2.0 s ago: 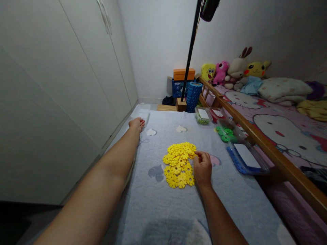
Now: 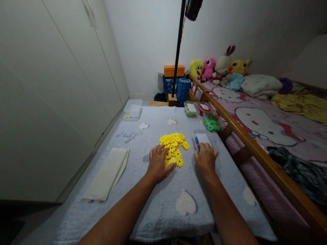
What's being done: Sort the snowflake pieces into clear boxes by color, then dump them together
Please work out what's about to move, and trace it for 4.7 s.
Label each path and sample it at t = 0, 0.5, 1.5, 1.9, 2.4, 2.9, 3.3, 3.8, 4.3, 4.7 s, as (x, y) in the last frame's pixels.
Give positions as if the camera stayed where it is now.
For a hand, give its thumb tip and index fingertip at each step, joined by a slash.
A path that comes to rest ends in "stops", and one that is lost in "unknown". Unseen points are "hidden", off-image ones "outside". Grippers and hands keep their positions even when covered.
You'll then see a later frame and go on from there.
clear plastic box: (203, 145) (191, 149) (193, 149) (193, 149) (193, 149) (194, 148) (195, 149) (194, 146) (179, 137) (154, 136)
clear lid with white label: (203, 140) (192, 143) (194, 144) (194, 143) (195, 143) (196, 142) (200, 141) (209, 141) (201, 145) (193, 145)
blue snowflake pieces: (198, 144) (188, 151) (191, 152) (191, 151) (191, 151) (192, 150) (193, 149) (194, 149) (179, 139) (154, 139)
left hand: (173, 163)/(170, 150) (176, 162)/(175, 150) (190, 161)/(185, 144) (190, 162)/(184, 144) (191, 162)/(185, 144) (190, 162)/(185, 144) (189, 161)/(186, 147) (187, 150)/(184, 147) (172, 142)/(169, 141) (146, 142)/(144, 140)
right hand: (198, 150)/(197, 147) (193, 144)/(194, 143) (199, 134)/(198, 131) (201, 133)/(200, 130) (203, 133)/(202, 129) (205, 133)/(205, 128) (210, 133)/(209, 128) (212, 139)/(213, 136) (208, 141)/(210, 138) (200, 140)/(201, 138)

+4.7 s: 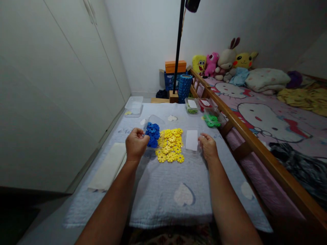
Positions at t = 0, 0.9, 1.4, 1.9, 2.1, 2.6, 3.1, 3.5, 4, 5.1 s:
clear plastic box: (153, 131) (158, 134) (167, 129) (160, 128) (158, 126) (158, 128) (167, 138) (169, 141) (169, 141) (173, 143)
clear lid with white label: (192, 140) (198, 144) (198, 144) (198, 144) (198, 144) (198, 142) (197, 142) (199, 139) (172, 138) (173, 139)
blue snowflake pieces: (152, 134) (158, 138) (165, 138) (164, 138) stops
left hand: (146, 137)/(144, 135) (150, 136)/(151, 135) (157, 134)/(159, 133) (151, 130)/(154, 133) (147, 129)/(150, 132) (147, 135)/(146, 133) (160, 142)/(154, 144) (163, 144)/(159, 144) (164, 143)/(161, 145) (167, 145)/(162, 146)
right hand: (199, 136)/(201, 134) (171, 146)/(169, 140) (170, 143)/(169, 139) (177, 146)/(176, 142) (181, 144)/(180, 140) (196, 144)/(202, 137) (188, 148)/(200, 137) (191, 144)/(201, 134) (164, 149)/(173, 135) (181, 144)/(185, 137)

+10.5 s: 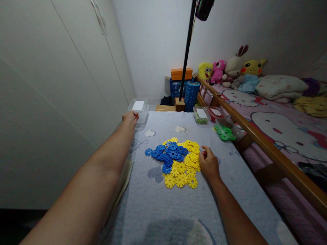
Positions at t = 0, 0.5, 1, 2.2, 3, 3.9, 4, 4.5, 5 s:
clear plastic box: (226, 131) (226, 131) (226, 130) (214, 156) (214, 159) stops
plain clear plastic lid: (228, 126) (228, 126) (228, 126) (215, 151) (215, 153) (218, 157) (216, 155) (216, 152) (224, 150)
green snowflake pieces: (225, 133) (225, 133) (223, 132) (210, 158) (210, 162) (213, 163) stops
left hand: (135, 110)/(132, 111) (152, 129)/(150, 129) (170, 155)/(167, 147) (200, 166)/(199, 162) (207, 172)/(200, 160) (209, 177)/(200, 155) (210, 178)/(201, 154) (210, 177)/(203, 157) (208, 175)/(205, 160)
right hand: (201, 153)/(201, 147) (203, 153)/(201, 148) (224, 138)/(225, 133) (203, 165)/(203, 165) (221, 140)/(218, 136) (222, 148)/(222, 137) (223, 148)/(223, 137) (221, 154)/(223, 148) (233, 157)/(232, 151)

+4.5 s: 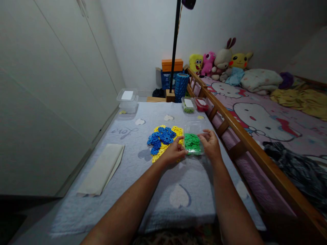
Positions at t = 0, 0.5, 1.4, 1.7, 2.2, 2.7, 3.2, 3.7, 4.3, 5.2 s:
clear plastic box: (193, 142) (193, 140) (194, 139) (180, 130) (143, 127) (152, 130) (165, 132) (159, 120) (172, 138) (172, 140)
plain clear plastic lid: (195, 133) (200, 130) (207, 136) (202, 138) (195, 142) (195, 142) (195, 142) (189, 139) (180, 136) (173, 137)
green snowflake pieces: (193, 143) (193, 142) (194, 142) (181, 132) (142, 129) (153, 135) (162, 136) (156, 136) stops
left hand: (190, 153)/(186, 139) (188, 152)/(187, 142) (190, 141)/(186, 144) (178, 134)/(172, 136) (144, 135)/(138, 136) (150, 137)/(148, 138) (160, 148)/(162, 149) (158, 136)/(157, 138) (170, 144)/(165, 148) (167, 149)/(160, 147)
right hand: (200, 135)/(202, 131) (208, 137)/(208, 132) (211, 139)/(210, 141) unknown

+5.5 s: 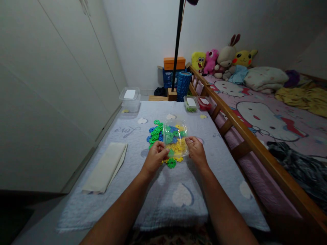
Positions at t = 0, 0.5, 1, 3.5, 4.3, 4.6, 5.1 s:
clear plastic box: (176, 139) (175, 139) (172, 136) (121, 118) stops
plain clear plastic lid: (176, 136) (175, 136) (172, 133) (121, 115) stops
lidded clear box of light green pieces: (191, 104) (191, 104) (191, 104) (191, 104) (191, 104) (191, 104) (197, 126)
left hand: (170, 149)/(164, 148) (169, 150)/(163, 147) (165, 147)/(160, 148) (130, 120)/(127, 119) (153, 130)/(152, 129) stops
right hand: (185, 138)/(185, 141) (183, 139)/(183, 139) (180, 136)/(181, 134) (193, 134)/(191, 133) unknown

